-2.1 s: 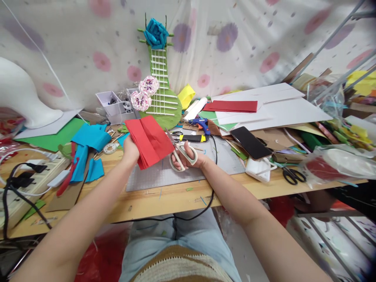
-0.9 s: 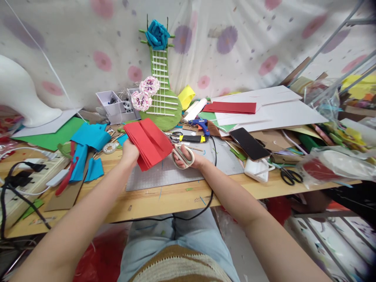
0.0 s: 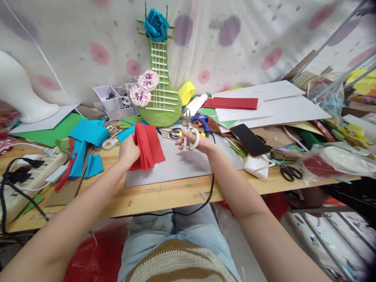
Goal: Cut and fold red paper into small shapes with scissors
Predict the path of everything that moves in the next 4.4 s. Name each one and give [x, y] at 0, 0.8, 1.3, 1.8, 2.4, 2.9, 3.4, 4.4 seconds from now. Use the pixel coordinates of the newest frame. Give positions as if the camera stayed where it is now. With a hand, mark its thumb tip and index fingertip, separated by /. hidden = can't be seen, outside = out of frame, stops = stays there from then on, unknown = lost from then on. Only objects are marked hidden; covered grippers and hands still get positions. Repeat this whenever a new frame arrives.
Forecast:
folded red paper sheets: [147, 146] [148, 148] [146, 150] [138, 147] [120, 120] [145, 152] [146, 151] [144, 157]
white-handled scissors: [189, 131] [163, 131] [157, 129] [159, 131] [178, 129] [185, 140] [169, 135] [164, 136]
left hand: [145, 142]/[142, 139] [144, 144]/[142, 139] [143, 145]/[141, 142] [140, 143]/[137, 138] [123, 123]/[118, 116] [140, 160]/[146, 159] [141, 158]/[148, 156] [136, 155]/[135, 157]
right hand: [181, 129]/[182, 140] [158, 140]/[162, 134] [155, 137]/[158, 133] [148, 139]/[154, 141] [171, 130]/[172, 144] [180, 137]/[183, 150] [158, 148]/[168, 143] [156, 145]/[162, 144]

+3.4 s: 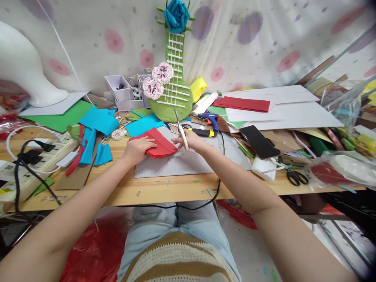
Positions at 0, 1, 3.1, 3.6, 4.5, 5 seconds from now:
white-handled scissors: [181, 129] [175, 130] [184, 147] stops
left hand: [150, 150]/[157, 149] [146, 147]/[144, 149] unknown
right hand: [169, 142]/[178, 138] [166, 139]/[171, 139] [185, 135]/[178, 159] [184, 135]/[178, 161] [184, 134]/[177, 159] [187, 133]/[179, 159]

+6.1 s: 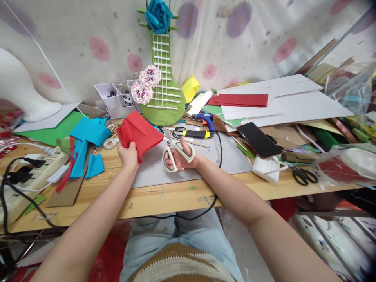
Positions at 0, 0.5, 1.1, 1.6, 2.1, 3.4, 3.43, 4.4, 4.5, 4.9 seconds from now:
folded red paper sheets: [139, 135] [138, 135] [139, 137] [139, 136] [146, 137] [148, 144] [148, 144] [136, 148] [136, 146] [147, 149]
white-handled scissors: [173, 146] [173, 147] [171, 153] [172, 154] [176, 148] [175, 146] [175, 146] [192, 130] stops
left hand: [133, 144]/[127, 140] [131, 144]/[127, 139] [131, 145]/[126, 140] [132, 145]/[126, 140] [137, 145]/[132, 141] [138, 148]/[133, 145] [138, 149]/[134, 146] [133, 147]/[132, 142] [135, 146]/[135, 140] [143, 147]/[145, 143]
right hand: [179, 134]/[168, 157] [178, 136]/[172, 156] [178, 137]/[170, 162] [179, 137]/[170, 164] [180, 132]/[170, 157] [180, 132]/[172, 156] [180, 132]/[172, 155] [194, 131]/[197, 123] [178, 133]/[182, 123] [155, 146]/[154, 139]

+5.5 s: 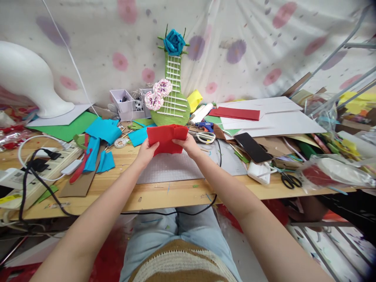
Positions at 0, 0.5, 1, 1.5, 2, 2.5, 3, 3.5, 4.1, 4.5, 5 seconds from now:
folded red paper sheets: [167, 139] [163, 123] [167, 156] [165, 155] [166, 155] [168, 154] [167, 149] [166, 157] [163, 157] [158, 153] [156, 151]
left hand: [161, 142]/[158, 136] [152, 126]/[152, 122] [164, 166]/[171, 160] [165, 163]/[167, 161] [166, 163]/[166, 163] [164, 167]/[168, 159] [157, 150]/[156, 149] [155, 164]/[157, 164] [142, 149]/[141, 152] [150, 148]/[160, 161] [151, 143]/[152, 141]
right hand: [173, 140]/[174, 134] [177, 127]/[186, 111] [188, 159]/[180, 147] [179, 167]/[172, 160] [182, 168]/[171, 161] [181, 160]/[175, 160] [180, 150]/[176, 148] [184, 163]/[175, 160] [179, 163]/[173, 157] [171, 165]/[166, 160] [170, 149]/[169, 137]

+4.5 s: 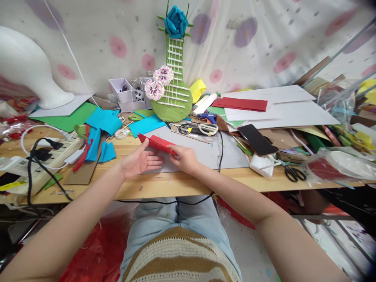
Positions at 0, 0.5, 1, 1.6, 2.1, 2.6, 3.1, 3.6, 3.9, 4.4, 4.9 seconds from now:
folded red paper sheets: [158, 144] [155, 141] [168, 133] [167, 128] [163, 145] [166, 146] [165, 147] [166, 144] [168, 140] [169, 133] [169, 130]
left hand: [150, 138]/[160, 152] [151, 133]/[152, 131] [160, 130]/[162, 127] [162, 122]/[161, 122] [169, 139]/[164, 138] [172, 142]/[171, 139] [172, 142]/[172, 139] [173, 140]/[171, 138] [166, 131]/[167, 128] [163, 130]/[161, 127] [159, 130]/[157, 127]
right hand: [171, 156]/[166, 151] [169, 139]/[169, 127] [173, 135]/[174, 129] [174, 134]/[173, 131] [179, 145]/[180, 133] [190, 151]/[179, 147] [183, 152]/[179, 153] [183, 139]/[183, 130] [178, 135]/[178, 133] [180, 130]/[181, 129] [178, 130]/[179, 129]

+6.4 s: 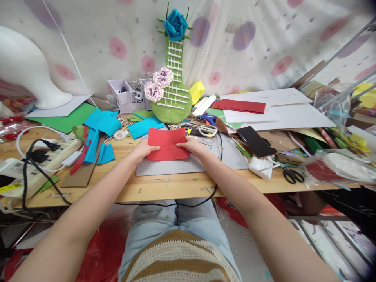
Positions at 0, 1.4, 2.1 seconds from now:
folded red paper sheets: [168, 144] [168, 133] [170, 142]
left hand: [163, 149]/[160, 142] [158, 136]/[152, 129] [156, 139]/[153, 135]
right hand: [175, 146]/[176, 143] [177, 137]/[178, 133] [178, 137]/[179, 135]

